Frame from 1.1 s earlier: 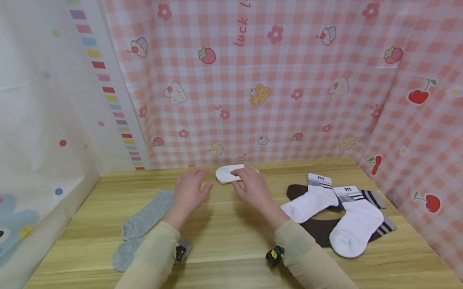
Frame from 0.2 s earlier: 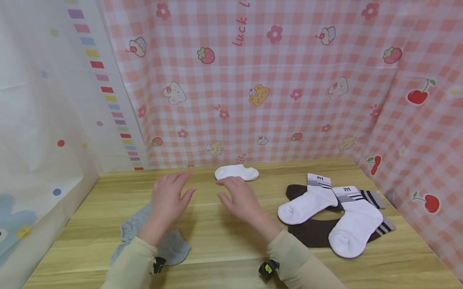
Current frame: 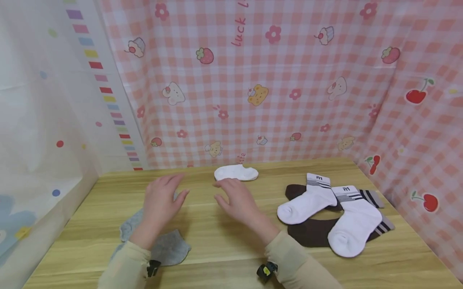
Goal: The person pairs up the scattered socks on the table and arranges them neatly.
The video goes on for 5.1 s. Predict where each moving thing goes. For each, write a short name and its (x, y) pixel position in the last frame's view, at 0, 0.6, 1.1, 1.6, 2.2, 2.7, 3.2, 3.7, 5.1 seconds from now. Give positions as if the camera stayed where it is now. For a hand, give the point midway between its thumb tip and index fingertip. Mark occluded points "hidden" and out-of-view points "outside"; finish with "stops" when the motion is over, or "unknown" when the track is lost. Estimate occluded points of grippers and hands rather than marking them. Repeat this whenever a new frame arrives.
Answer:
gray ankle sock: (158, 249) (158, 249) (158, 249) (158, 249) (158, 249) (158, 249) (151, 252) (150, 252) (152, 236)
left hand: (188, 181) (173, 188) (162, 198) (152, 208) (140, 216) (134, 226) unknown
right hand: (214, 188) (208, 196) (202, 205) (197, 215) (191, 224) (186, 233) (186, 243) (184, 243) (186, 228)

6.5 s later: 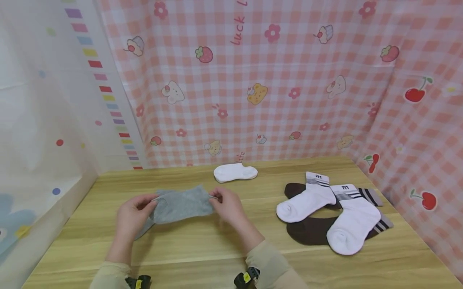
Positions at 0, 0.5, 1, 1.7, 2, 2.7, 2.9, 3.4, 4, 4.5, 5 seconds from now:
gray ankle sock: (182, 206) (195, 200) (209, 198) (224, 194) (229, 194) (237, 191) stops
left hand: (159, 196) (174, 192) (187, 190) (202, 188) (208, 186) (215, 183) (215, 183) (215, 184) (212, 187) stops
right hand: (210, 196) (220, 189) (232, 185) (244, 182) (250, 183) (258, 182) (258, 182) (259, 184) stops

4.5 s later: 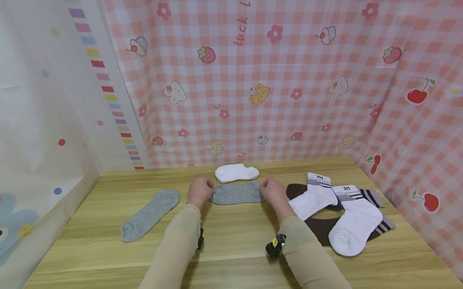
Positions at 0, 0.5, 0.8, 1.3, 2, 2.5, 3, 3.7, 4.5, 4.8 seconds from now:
left hand: (213, 188) (213, 187) (213, 188) (211, 188) (210, 188) (210, 190) (211, 191) (207, 186) (196, 184) (190, 186)
right hand: (261, 187) (260, 187) (261, 188) (261, 190) (261, 188) (262, 189) (262, 188) (253, 180) (237, 182) (232, 183)

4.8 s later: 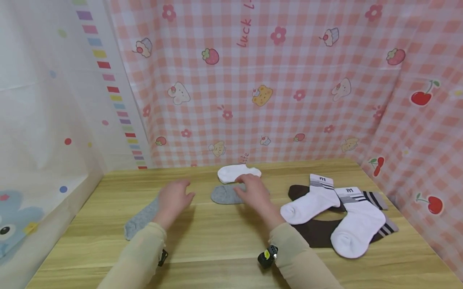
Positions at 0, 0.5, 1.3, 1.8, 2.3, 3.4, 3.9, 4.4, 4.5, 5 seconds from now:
gray ankle sock: (147, 217) (144, 217) (152, 214) (161, 216) (167, 217) (167, 217) (167, 217) (167, 217) (167, 217) (172, 216)
left hand: (193, 186) (185, 197) (189, 210) (197, 215) (192, 202) (156, 202) (149, 205) (145, 208) (145, 209) (145, 213)
right hand: (234, 183) (226, 186) (218, 188) (213, 191) (208, 193) (199, 200) stops

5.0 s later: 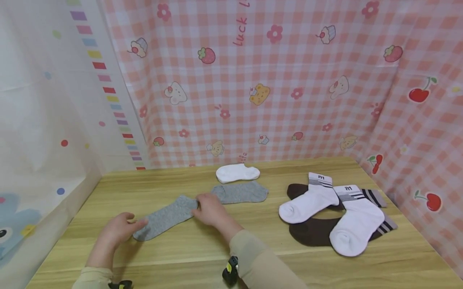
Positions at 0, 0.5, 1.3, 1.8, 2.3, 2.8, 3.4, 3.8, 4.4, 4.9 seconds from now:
gray ankle sock: (166, 218) (165, 219) (164, 225) (166, 225) (167, 223) (167, 219) (167, 215) (170, 212) (177, 208) (184, 205)
right hand: (195, 202) (195, 202) (198, 207) (197, 207) (197, 206) (197, 202) (197, 199) (200, 197) (208, 195) (215, 193)

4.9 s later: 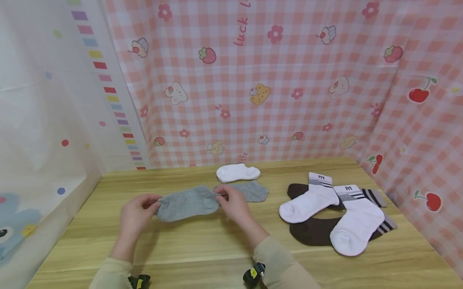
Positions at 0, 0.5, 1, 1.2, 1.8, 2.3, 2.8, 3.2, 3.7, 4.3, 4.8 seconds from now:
gray ankle sock: (187, 204) (199, 203) (209, 199) (212, 198) (224, 194) (233, 189) (238, 189) stops
left hand: (162, 198) (174, 197) (184, 193) (187, 192) (197, 189) (207, 183) (212, 181) stops
right hand: (215, 193) (225, 191) (234, 188) (237, 187) (248, 184) (257, 181) (262, 181) stops

